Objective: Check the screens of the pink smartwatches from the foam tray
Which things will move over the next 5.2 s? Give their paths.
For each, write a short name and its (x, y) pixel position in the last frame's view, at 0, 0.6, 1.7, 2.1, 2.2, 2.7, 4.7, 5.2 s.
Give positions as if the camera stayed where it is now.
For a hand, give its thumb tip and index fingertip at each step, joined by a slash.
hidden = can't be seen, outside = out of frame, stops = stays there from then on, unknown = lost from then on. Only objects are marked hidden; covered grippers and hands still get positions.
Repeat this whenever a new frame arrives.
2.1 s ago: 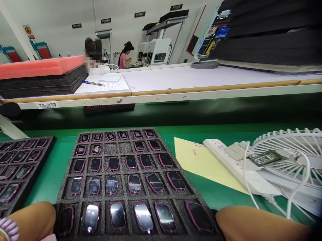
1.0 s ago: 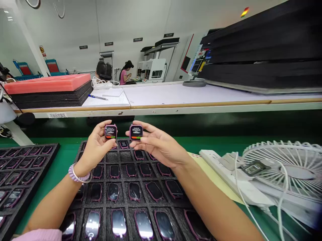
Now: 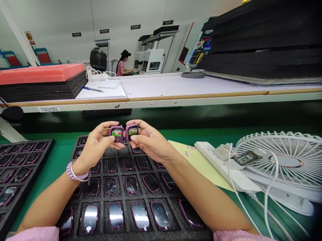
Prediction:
pink smartwatch: (117, 134) (115, 128) (96, 57) (100, 70) (101, 76) (103, 98) hidden (59, 90)
pink smartwatch: (132, 133) (130, 127) hidden (124, 56) (125, 67) (123, 95) hidden hidden
left hand: (118, 136)/(118, 124) (115, 127)/(115, 116) (112, 74)/(99, 39) (115, 87)/(103, 52) (115, 93)/(103, 60) (114, 101)/(105, 83) unknown
right hand: (128, 139)/(127, 125) (132, 116)/(125, 117) (124, 73)/(119, 45) (127, 91)/(120, 59) (127, 96)/(120, 65) (122, 106)/(119, 87) unknown

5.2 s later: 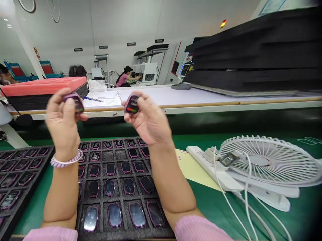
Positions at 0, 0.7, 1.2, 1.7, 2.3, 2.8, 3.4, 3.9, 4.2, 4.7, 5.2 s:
pink smartwatch: (74, 104) (107, 116) (108, 155) (108, 156) (108, 156) hidden hidden hidden hidden hidden hidden
pink smartwatch: (132, 104) (119, 122) (119, 154) (119, 154) (118, 155) hidden hidden hidden hidden hidden hidden
pink smartwatch: (133, 153) (133, 153) (134, 154) (135, 155) (109, 136) (106, 147) (104, 151) stops
pink smartwatch: (145, 152) (145, 152) (145, 152) (146, 154) (125, 139) (113, 149) (111, 152) stops
left hand: (80, 97)/(78, 90) (111, 126)/(109, 108) (110, 160)/(110, 150) (136, 155)/(131, 153) (116, 135)/(114, 132) (111, 150)/(109, 144) (108, 153)/(106, 146) stops
right hand: (140, 96)/(138, 93) (121, 130)/(117, 115) (119, 159)/(116, 150) (146, 150)/(149, 151) (124, 136)/(122, 135) (118, 151)/(114, 144) (116, 154)/(111, 148) stops

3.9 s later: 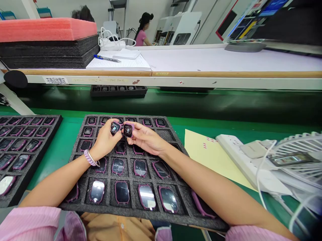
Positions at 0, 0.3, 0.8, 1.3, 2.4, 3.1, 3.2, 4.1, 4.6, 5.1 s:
pink smartwatch: (115, 128) (115, 127) (115, 128) (115, 129) (116, 129) (117, 126) (118, 127) (122, 129) stops
pink smartwatch: (128, 130) (128, 131) (129, 132) (129, 132) (129, 133) (131, 129) (134, 127) (137, 129) stops

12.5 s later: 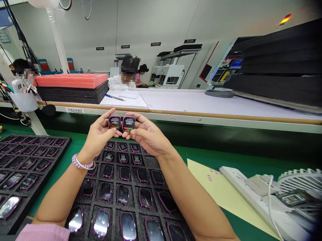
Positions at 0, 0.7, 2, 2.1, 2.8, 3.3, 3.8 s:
pink smartwatch: (115, 123) (117, 125) (96, 112) (94, 112) (101, 114) (103, 116) (106, 118)
pink smartwatch: (129, 123) (131, 125) (149, 113) (150, 113) (147, 113) (144, 116) (143, 118)
left hand: (120, 129)/(115, 109) (117, 128)/(117, 112) (100, 119)/(93, 99) (99, 118)/(92, 98) (107, 120)/(99, 101) (111, 121)/(102, 105) (111, 120)/(106, 106)
right hand: (129, 133)/(125, 116) (126, 130)/(127, 117) (148, 114)/(147, 106) (147, 119)/(149, 105) (146, 120)/(142, 104) (145, 125)/(142, 108) (140, 120)/(140, 110)

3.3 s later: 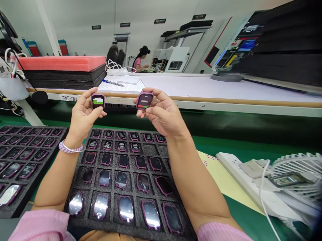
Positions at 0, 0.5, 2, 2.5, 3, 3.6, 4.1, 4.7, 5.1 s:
pink smartwatch: (98, 102) (102, 103) hidden hidden hidden (153, 141) (151, 148) stops
pink smartwatch: (144, 101) (142, 103) hidden hidden (258, 106) (183, 142) (173, 148) (168, 151) (164, 153)
right hand: (145, 111)/(142, 92) (140, 105)/(140, 94) unknown

